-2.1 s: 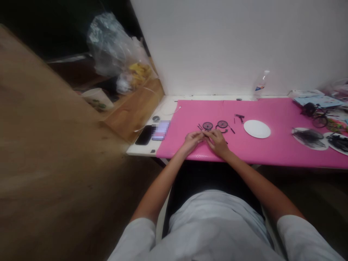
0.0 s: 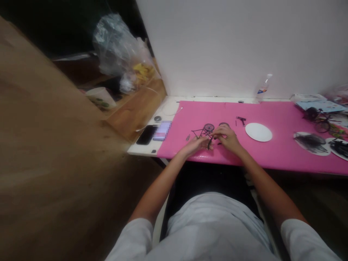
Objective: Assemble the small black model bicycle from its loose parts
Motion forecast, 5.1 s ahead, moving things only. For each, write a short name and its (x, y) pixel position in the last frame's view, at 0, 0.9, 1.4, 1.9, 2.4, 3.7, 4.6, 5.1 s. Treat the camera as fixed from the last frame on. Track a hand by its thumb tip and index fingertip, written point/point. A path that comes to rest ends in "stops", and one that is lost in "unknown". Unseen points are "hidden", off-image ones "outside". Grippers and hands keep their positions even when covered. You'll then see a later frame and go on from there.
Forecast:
black model bicycle frame: (201, 134) (182, 127) (185, 131) (187, 134) (199, 144) (203, 144) (200, 143) (200, 143)
left hand: (210, 137)/(212, 143) (191, 127)/(191, 130) (192, 127)/(194, 135) (194, 131)/(192, 136) (202, 137)/(201, 139) (203, 139)/(202, 140) (202, 139)/(200, 143) (202, 139)/(200, 142)
right hand: (214, 134)/(210, 135) (220, 146)/(219, 144) (219, 134)/(217, 132) (220, 133)/(217, 133) (220, 133)/(217, 133) (216, 129)/(216, 128) (208, 137)/(207, 136) (209, 137)/(206, 136)

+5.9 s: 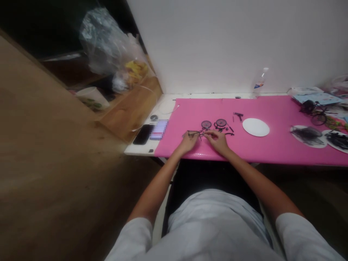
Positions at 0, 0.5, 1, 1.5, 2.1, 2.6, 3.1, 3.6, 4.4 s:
black model bicycle frame: (194, 133) (193, 134) (194, 136) (197, 134) (196, 130) (194, 125) (195, 125) (198, 125) (181, 125)
left hand: (197, 133)/(200, 137) (196, 136)/(200, 141) (197, 137)/(201, 142) (201, 135)/(202, 139) (202, 134)/(202, 139) (201, 132)/(202, 136) (202, 133)/(201, 137) (203, 134)/(202, 139) (182, 129)/(181, 131)
right hand: (205, 135)/(204, 133) (204, 135)/(203, 135) (202, 139)/(201, 137) (204, 134)/(203, 134) (205, 134)/(206, 129) (209, 132)/(209, 129) (208, 136)/(206, 132) (209, 135)/(206, 129) (211, 132)/(208, 127)

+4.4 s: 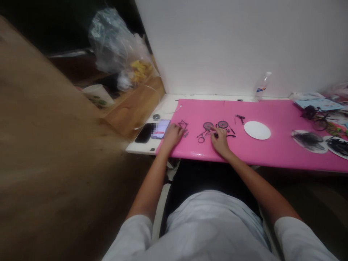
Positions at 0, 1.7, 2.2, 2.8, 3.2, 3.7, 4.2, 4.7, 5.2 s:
small silver bicycle part: hidden hidden (202, 126) (209, 131) (205, 133) stops

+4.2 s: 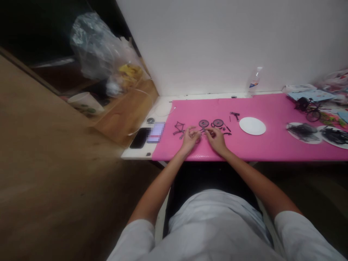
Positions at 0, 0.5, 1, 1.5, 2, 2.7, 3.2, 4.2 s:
left hand: (201, 132)/(195, 128) (201, 132)/(194, 128) (201, 132)/(195, 128) (202, 133)/(199, 127) (202, 132)/(201, 130) (200, 132)/(200, 132) (199, 131)/(200, 133) (203, 134)/(202, 134)

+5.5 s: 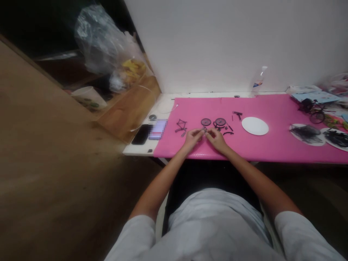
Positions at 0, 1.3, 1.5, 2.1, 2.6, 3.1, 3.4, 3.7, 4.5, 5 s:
small silver bicycle part: (205, 130) (204, 129) (200, 128) (199, 126) (198, 126) (194, 125) stops
left hand: (205, 131)/(205, 131) (203, 130)/(204, 131) (201, 128)/(201, 132) (199, 126)/(198, 131) (199, 126)/(198, 131) (195, 124)/(194, 126) stops
right hand: (206, 133)/(206, 134) (207, 131)/(205, 133) (213, 128)/(210, 128) (213, 131)/(209, 132) (217, 129)/(213, 129) (212, 133)/(206, 126) (213, 135)/(206, 125) (214, 134)/(206, 125) (216, 132)/(215, 127) (213, 131)/(215, 131)

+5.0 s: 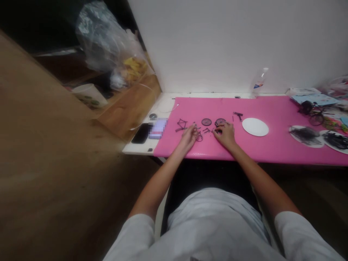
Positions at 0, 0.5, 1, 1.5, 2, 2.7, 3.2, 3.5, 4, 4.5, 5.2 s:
small silver bicycle part: (195, 125) (194, 126) (195, 125) (185, 119) (190, 124) (190, 124) (189, 124) (190, 124) (191, 125) (194, 123) (207, 131)
left hand: (195, 124)/(194, 127) (196, 124)/(194, 127) (196, 124)/(194, 127) (186, 118)/(185, 120) (191, 122)/(189, 125) (190, 122)/(189, 126) (190, 122)/(189, 125) (190, 122)/(189, 126) (193, 123)/(191, 126) (196, 123)/(194, 125) (206, 129)/(205, 131)
right hand: (213, 131)/(215, 132) (221, 128)/(219, 125) (216, 132)/(217, 132) (217, 130)/(217, 130) (221, 130)/(216, 129) (225, 128)/(222, 126) (224, 128)/(222, 129) (222, 130)/(221, 131) (224, 126)/(222, 127) (226, 122)/(223, 123) (211, 129)/(209, 131)

